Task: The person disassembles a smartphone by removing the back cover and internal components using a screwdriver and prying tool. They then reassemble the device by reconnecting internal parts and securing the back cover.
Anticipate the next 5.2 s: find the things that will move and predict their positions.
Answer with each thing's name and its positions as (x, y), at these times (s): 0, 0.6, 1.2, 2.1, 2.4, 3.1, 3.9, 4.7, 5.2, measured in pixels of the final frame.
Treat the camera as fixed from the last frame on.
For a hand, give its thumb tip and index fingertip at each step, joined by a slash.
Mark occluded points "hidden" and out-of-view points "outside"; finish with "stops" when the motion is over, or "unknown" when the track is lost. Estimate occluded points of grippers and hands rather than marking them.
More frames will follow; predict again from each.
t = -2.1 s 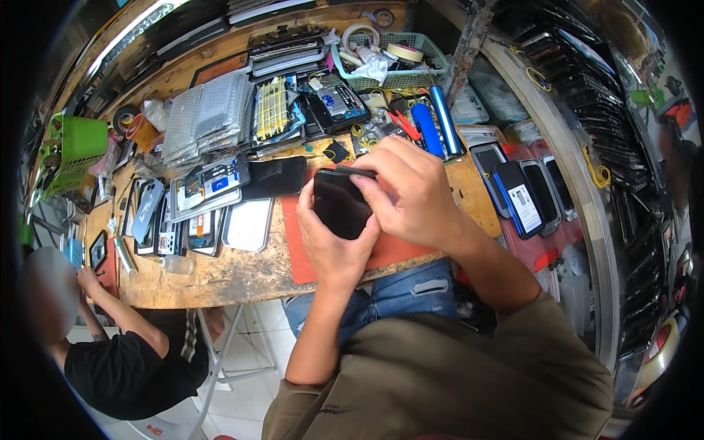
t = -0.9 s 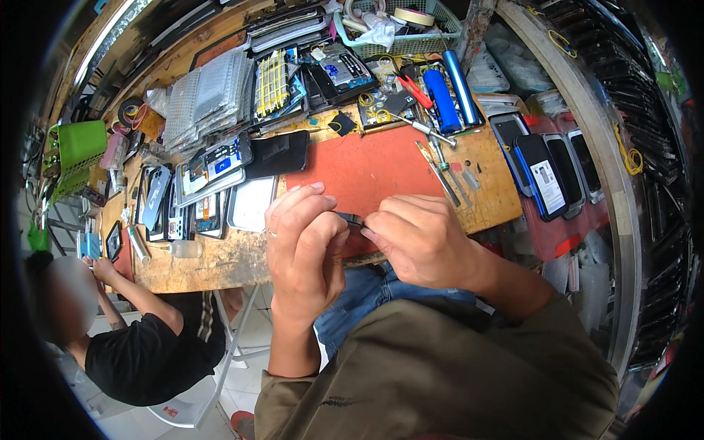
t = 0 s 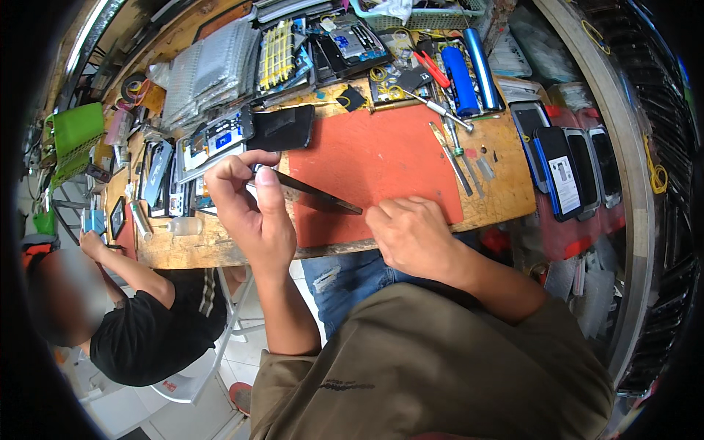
dark blue smartphone: (309, 191) (349, 191) (353, 193) (356, 207) (354, 211) (322, 201) (352, 193) stops
left hand: (275, 170)/(258, 173) (339, 197)/(336, 186) (342, 194)/(343, 181) (360, 210)/(348, 204) (358, 211)/(346, 206) (298, 188)/(274, 182) (344, 212)/(343, 180) (340, 217)/(348, 174) (349, 205)/(340, 189)
right hand: (382, 229)/(383, 225) (370, 199)/(382, 193) (379, 209)/(384, 205) (381, 224)/(388, 224) (384, 231)/(385, 230) (381, 186)/(380, 181) (372, 202)/(375, 197) (383, 206)/(383, 206) (384, 223)/(381, 220)

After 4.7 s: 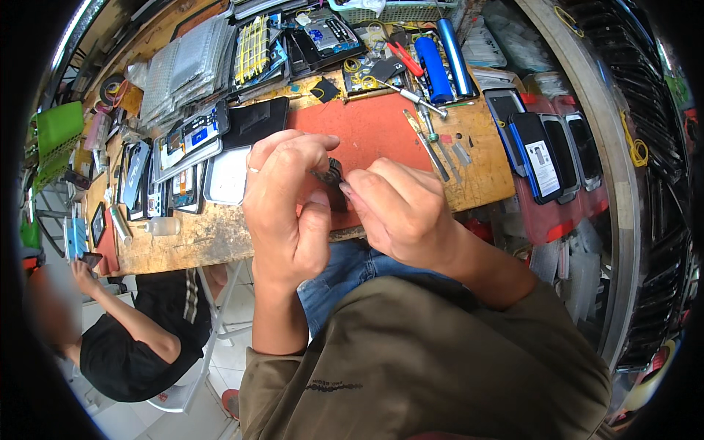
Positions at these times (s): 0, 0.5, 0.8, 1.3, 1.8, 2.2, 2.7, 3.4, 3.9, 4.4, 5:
dark blue smartphone: (332, 180) (329, 181) (326, 176) (329, 190) (307, 185) (277, 178) (252, 191) (248, 196) (298, 178) (338, 172) (353, 175)
round blue pry pick: hidden hidden hidden hidden hidden hidden hidden (310, 219) (332, 147) (330, 136) hidden
left hand: (315, 203)/(322, 159) (324, 190)/(315, 173) (330, 181)/(315, 173) (317, 183)/(300, 171) (282, 164)/(260, 159) (237, 148)/(217, 157) (188, 177)/(184, 186) (190, 189)/(186, 197) (345, 163)/(226, 114) (398, 158)/(281, 101) (369, 173)/(377, 146)
right hand: (359, 192)/(359, 191) (361, 210)/(358, 207) (361, 218)/(356, 210) (359, 224)/(358, 220) (353, 223)/(352, 216) (344, 206)/(347, 206) (319, 197)/(320, 192) (308, 215)/(319, 211) (342, 147)/(322, 140) (337, 146)/(327, 132) (348, 141)/(350, 132)

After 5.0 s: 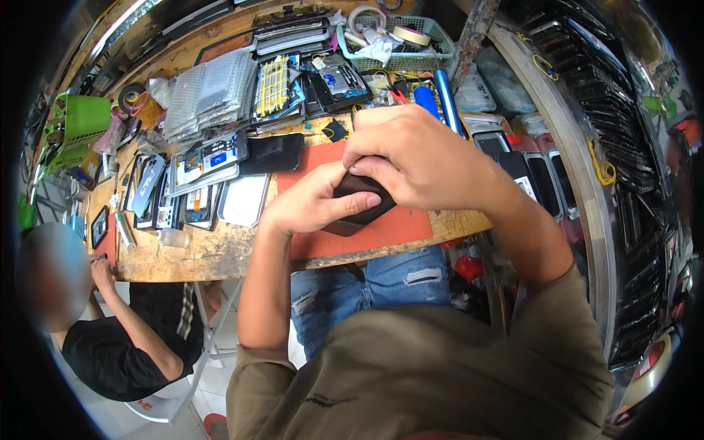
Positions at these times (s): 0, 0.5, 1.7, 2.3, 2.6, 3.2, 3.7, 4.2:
dark blue smartphone: (359, 206) (353, 205) (360, 153) (344, 175) (340, 176) (348, 170) (350, 150) (348, 178)
round blue pry pick: hidden hidden (335, 129) (306, 147) (300, 147) hidden hidden (334, 127)
clear needle-tip squeeze bottle: (173, 238) (173, 238) (171, 239) (375, 116) (357, 133) (376, 115) (189, 241) (189, 246)
left hand: (373, 204)/(380, 181) (368, 193)/(387, 172) (319, 116)/(360, 106) (300, 128)/(352, 116) (295, 128)/(343, 115) (305, 124)/(352, 110) (314, 121)/(350, 107) (348, 139)/(345, 115)
right hand: (360, 174)/(361, 167) (369, 168)/(353, 149) (193, 249)/(159, 225) (368, 117)/(375, 110) (345, 141)/(356, 129) (368, 122)/(373, 104) (199, 246)/(184, 227) (331, 125)/(341, 111)

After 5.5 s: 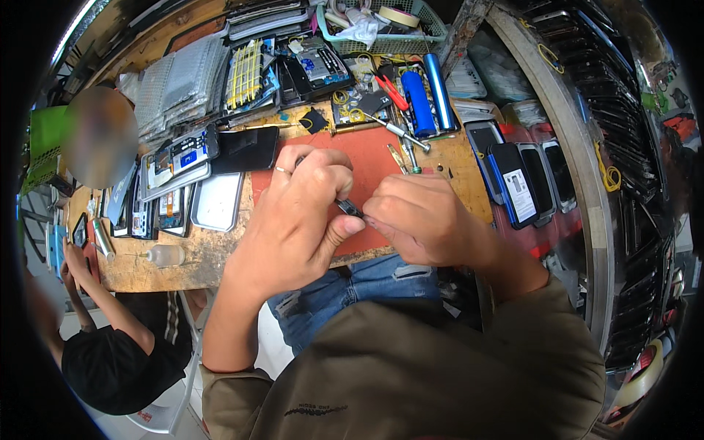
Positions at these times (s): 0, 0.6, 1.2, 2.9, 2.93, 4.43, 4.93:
dark blue smartphone: (345, 206) (338, 219) (334, 220) (381, 247) (383, 247) (391, 240) (390, 239)
left hand: (363, 223)/(345, 187) (361, 239)/(339, 205) (352, 237)/(326, 207) (397, 274)/(374, 278) (398, 274)/(372, 279) (393, 270)/(399, 247) (391, 270)/(396, 242)
right hand: (375, 220)/(378, 217) (378, 224)/(370, 218) (375, 224)/(375, 221) (389, 241)/(392, 235) (390, 241)/(393, 233) (401, 248)/(409, 234) (405, 251)/(414, 238)

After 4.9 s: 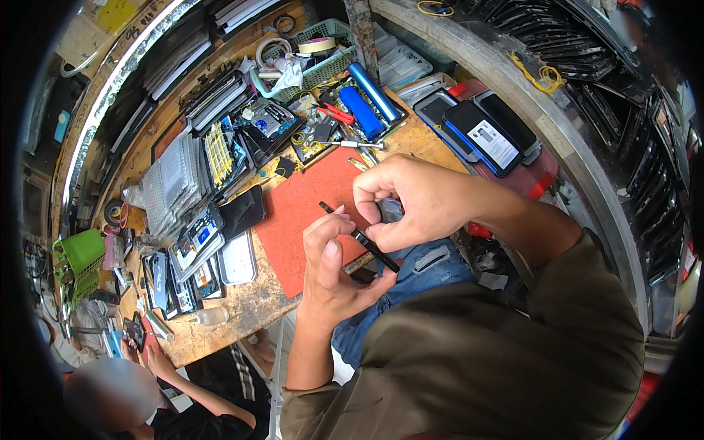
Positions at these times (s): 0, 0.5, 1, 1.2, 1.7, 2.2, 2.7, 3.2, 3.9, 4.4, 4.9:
dark blue smartphone: (359, 236) (354, 219) (353, 212) (353, 211) (351, 212) (326, 206) (298, 210) (292, 213) (300, 206) (302, 211) (306, 214)
round blue pry pick: (388, 210) hidden hidden hidden hidden (352, 186) (325, 194) (321, 193) (326, 200) hidden hidden
left hand: (388, 262)/(335, 236) (404, 266)/(379, 210) (419, 243)/(420, 180) (424, 233)/(422, 175) (420, 232)/(424, 206) (353, 220)/(315, 182) (325, 221)/(283, 193) (315, 220)/(276, 203) (303, 218)/(288, 218) (297, 224)/(285, 226) (303, 233)/(287, 231)
right hand: (375, 242)/(380, 228) (394, 231)/(392, 222) (433, 193)/(423, 181) (446, 197)/(432, 173) (445, 225)/(427, 194) (364, 212)/(357, 203) (338, 220)/(340, 212) (334, 224)/(342, 214) (337, 235)/(342, 220) (343, 239)/(346, 226) (352, 235)/(352, 232)

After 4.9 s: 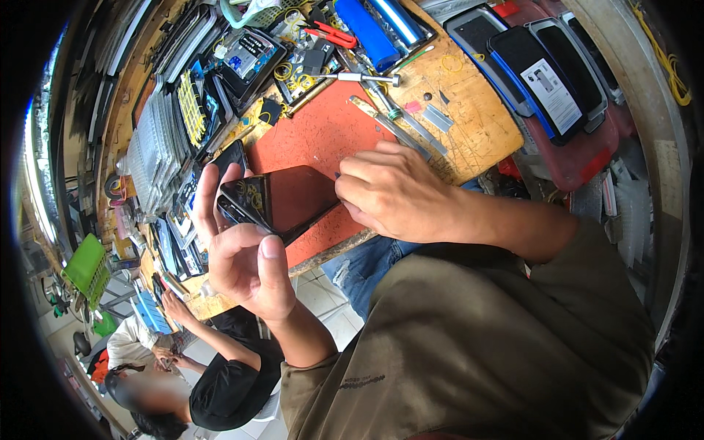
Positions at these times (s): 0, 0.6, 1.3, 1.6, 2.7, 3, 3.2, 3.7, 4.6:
dark blue smartphone: (282, 201) (286, 209) (282, 223) (311, 221) (319, 213) stops
round blue pry pick: hidden hidden (358, 173) (365, 167) (352, 143) (352, 143) hidden hidden hidden
black-handled flat pry blade: hidden hidden hidden hidden (338, 84) (341, 133) (341, 155) (333, 149) (344, 150)
left hand: (277, 234)/(261, 226) (314, 224)/(261, 212) (305, 234)/(219, 222) (317, 262)/(257, 234) (328, 262)/(266, 221) (329, 262)/(269, 222) (329, 261)/(273, 224) (330, 261)/(277, 227) (328, 262)/(270, 220)
right hand: (356, 200)/(355, 197) (363, 192)/(359, 187) (372, 172)/(356, 166) (376, 161)/(372, 155) (352, 81)/(346, 72) (353, 130)/(341, 120) (347, 157)/(340, 148) (339, 153)/(338, 146) (348, 152)/(354, 147)

